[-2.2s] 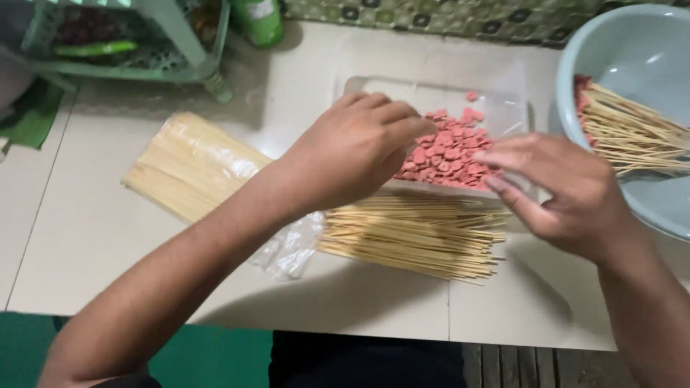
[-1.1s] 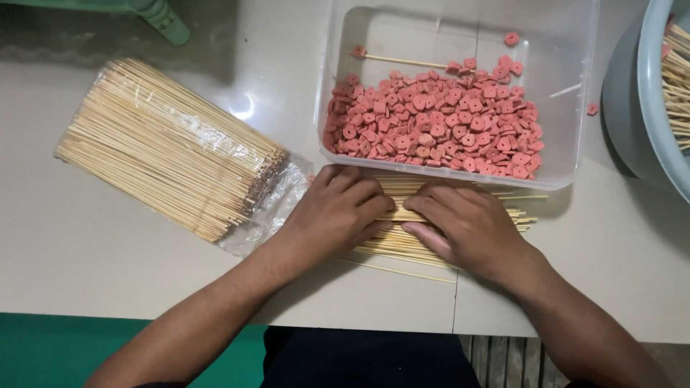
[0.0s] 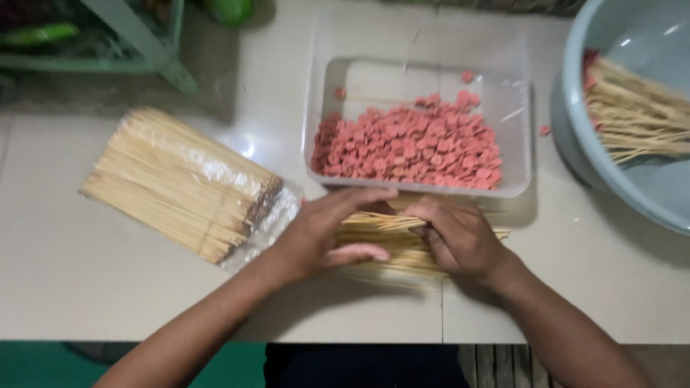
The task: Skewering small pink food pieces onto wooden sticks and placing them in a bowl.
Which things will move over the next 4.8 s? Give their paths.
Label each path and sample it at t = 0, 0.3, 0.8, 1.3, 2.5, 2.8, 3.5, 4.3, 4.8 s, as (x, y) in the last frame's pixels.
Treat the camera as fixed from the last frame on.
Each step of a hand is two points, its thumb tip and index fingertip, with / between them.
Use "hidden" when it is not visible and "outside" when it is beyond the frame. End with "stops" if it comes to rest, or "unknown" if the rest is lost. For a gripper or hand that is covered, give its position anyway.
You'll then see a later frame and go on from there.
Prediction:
bunch of wooden skewers: (397, 223) (444, 207) (510, 112) (533, 75) (485, 44) (494, 46) (384, 75) (596, 35) (542, 97)
left hand: (390, 260)/(395, 195) (467, 206)/(492, 199) (533, 88)/(547, 138) (559, 79)/(524, 134) (386, 92)/(389, 87) (345, 55)/(353, 26) (318, 4)/outside (332, 38)/outside (313, 99)/(305, 71)
right hand: (413, 224)/(403, 214) (427, 211)/(413, 215) (504, 106)/(470, 139) (490, 136)/(480, 176) (486, 89)/(483, 94) (477, 91)/(484, 82) (399, 106)/(397, 106) (551, 58)/(528, 82) (519, 125)/(536, 121)

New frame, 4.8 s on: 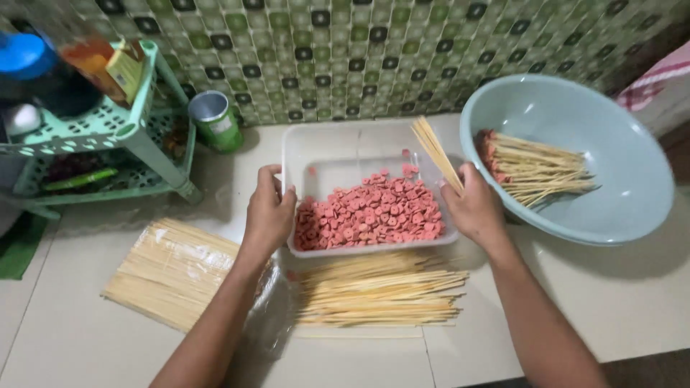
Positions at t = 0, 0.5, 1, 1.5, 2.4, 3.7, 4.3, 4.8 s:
clear plastic tub of pink pieces: (369, 188) (368, 183) (365, 184) (366, 183) (368, 181) (360, 158) (363, 154) (364, 151)
bunch of wooden skewers: (442, 162) (463, 172) (459, 176) (478, 182) (473, 177) (473, 138) (466, 131) (473, 132)
left hand: (288, 188)/(281, 170) (281, 193)/(270, 171) (276, 190)/(265, 170) (272, 195)/(257, 176) (270, 191)/(263, 174) (268, 163)/(267, 146) (273, 152)/(272, 142) (270, 148)/(267, 135)
right hand: (441, 183)/(454, 179) (450, 189)/(450, 184) (442, 196)/(441, 190) (460, 197)/(461, 185) (453, 191)/(452, 186) (446, 165)/(445, 181) (446, 154)/(448, 170) (450, 155)/(452, 174)

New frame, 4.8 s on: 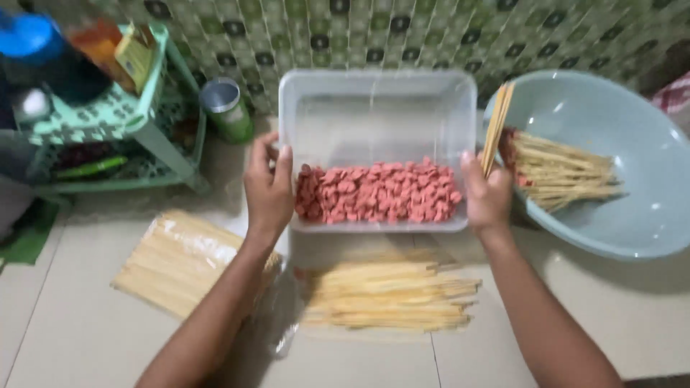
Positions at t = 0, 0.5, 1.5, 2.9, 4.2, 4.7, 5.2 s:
clear plastic tub of pink pieces: (377, 152) (381, 141) (366, 169) (370, 188) stops
bunch of wooden skewers: (494, 136) (511, 133) (465, 152) (378, 156) (392, 155) stops
left hand: (279, 148)/(276, 133) (276, 146)/(268, 127) (280, 169)/(273, 154) (333, 214)/(327, 203) (328, 133)/(335, 124) stops
right hand: (468, 159)/(468, 178) (478, 151)/(477, 171) (451, 171)/(447, 185) (389, 179)/(378, 178) (395, 179)/(395, 171) stops

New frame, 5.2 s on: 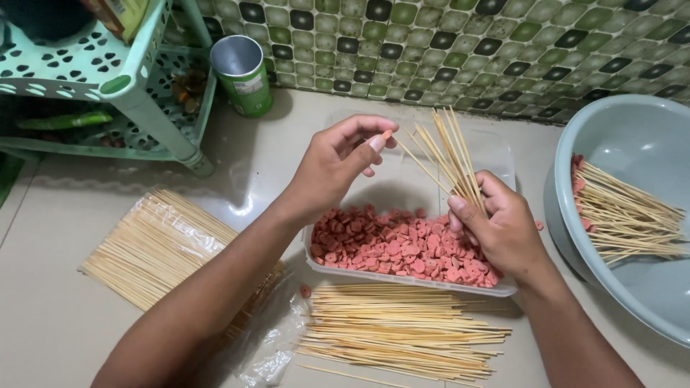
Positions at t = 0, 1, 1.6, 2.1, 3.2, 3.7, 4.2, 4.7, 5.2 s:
bunch of wooden skewers: (457, 172) (455, 174) (446, 171) (392, 140) (378, 145) (392, 139) (434, 171) (432, 170) (447, 166)
single wooden skewer: (429, 172) (432, 184) (421, 187) (363, 158) (356, 162) (392, 160) stops
small pink food slice: (387, 135) (396, 144) (382, 155) (339, 155) (333, 159) stops
left hand: (381, 140)/(395, 127) (389, 142)/(395, 114) (416, 245)/(409, 236) (426, 260)/(421, 250) (419, 253)/(417, 247) (387, 215)/(392, 211) (406, 252)/(418, 240) (403, 253)/(409, 242) (409, 180)/(416, 163)
right hand: (451, 201)/(449, 201) (450, 204)/(449, 201) (449, 200)/(448, 212) (414, 155)/(405, 151) (396, 157)/(401, 165) (411, 157)/(419, 166) (444, 200)/(442, 206) (443, 198)/(438, 201) (452, 194)/(448, 194)

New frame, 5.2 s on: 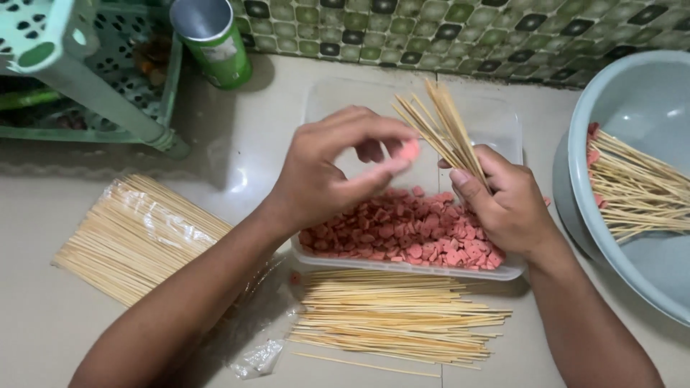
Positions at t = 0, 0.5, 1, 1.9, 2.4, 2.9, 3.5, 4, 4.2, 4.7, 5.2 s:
bunch of wooden skewers: (451, 140) (470, 149) (468, 148) (465, 148) (463, 147) (429, 160) (391, 129) (383, 124) (384, 123) (382, 119) (416, 99)
single wooden skewer: hidden (432, 148) (428, 148) (429, 153) (434, 155) (394, 179) (354, 139) (351, 138) (352, 132) (352, 131) (389, 144)
small pink food slice: (408, 151) (382, 98) (388, 106) (391, 117) (392, 120) (356, 154) (323, 134) (321, 133) (321, 124) (319, 123) (323, 128)
left hand: (406, 161)/(415, 141) (374, 113)/(386, 94) (382, 121)/(392, 102) (389, 127)/(396, 114) (374, 137)/(380, 121) (429, 260)/(416, 247) (425, 256)/(411, 247) (424, 253)/(410, 246) (424, 253)/(409, 247) (423, 254)/(409, 247) (388, 189)/(389, 181)
right hand: (456, 172)/(451, 171) (460, 180)/(470, 170) (458, 179)/(465, 172) (457, 179)/(465, 173) (458, 177)/(458, 169) (440, 183)/(436, 178) (407, 146)/(410, 149) (397, 142)/(402, 145) (397, 137)/(402, 143) (396, 133)/(405, 137) (429, 127)/(430, 129)

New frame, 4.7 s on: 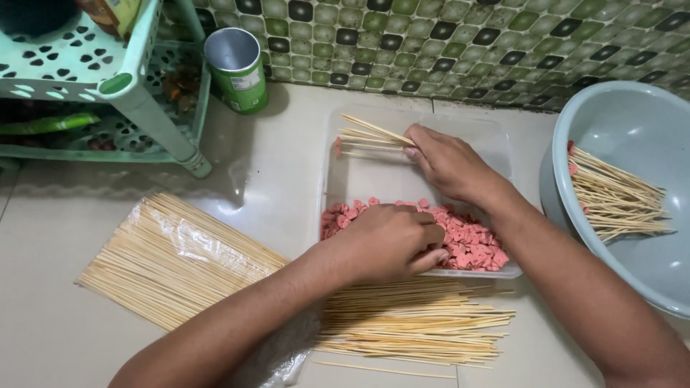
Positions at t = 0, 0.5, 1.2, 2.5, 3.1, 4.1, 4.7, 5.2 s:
bunch of wooden skewers: (394, 138) (427, 120) (444, 166) (456, 157) (462, 164) stops
single wooden skewer: (381, 147) (425, 156) stops
left hand: (442, 255)/(426, 250) (407, 198)/(407, 191) (401, 223)/(411, 217) (408, 142)/(411, 127) (400, 130)/(410, 113) (402, 132)/(414, 116) (403, 134)/(414, 116) (405, 137)/(406, 99)
right hand: (407, 150)/(414, 154) (439, 144)/(439, 146) (453, 188)/(452, 191) (463, 186)/(452, 179) (464, 194)/(463, 180) (463, 190)/(464, 185) (466, 185)/(464, 185) (467, 186)/(466, 186)

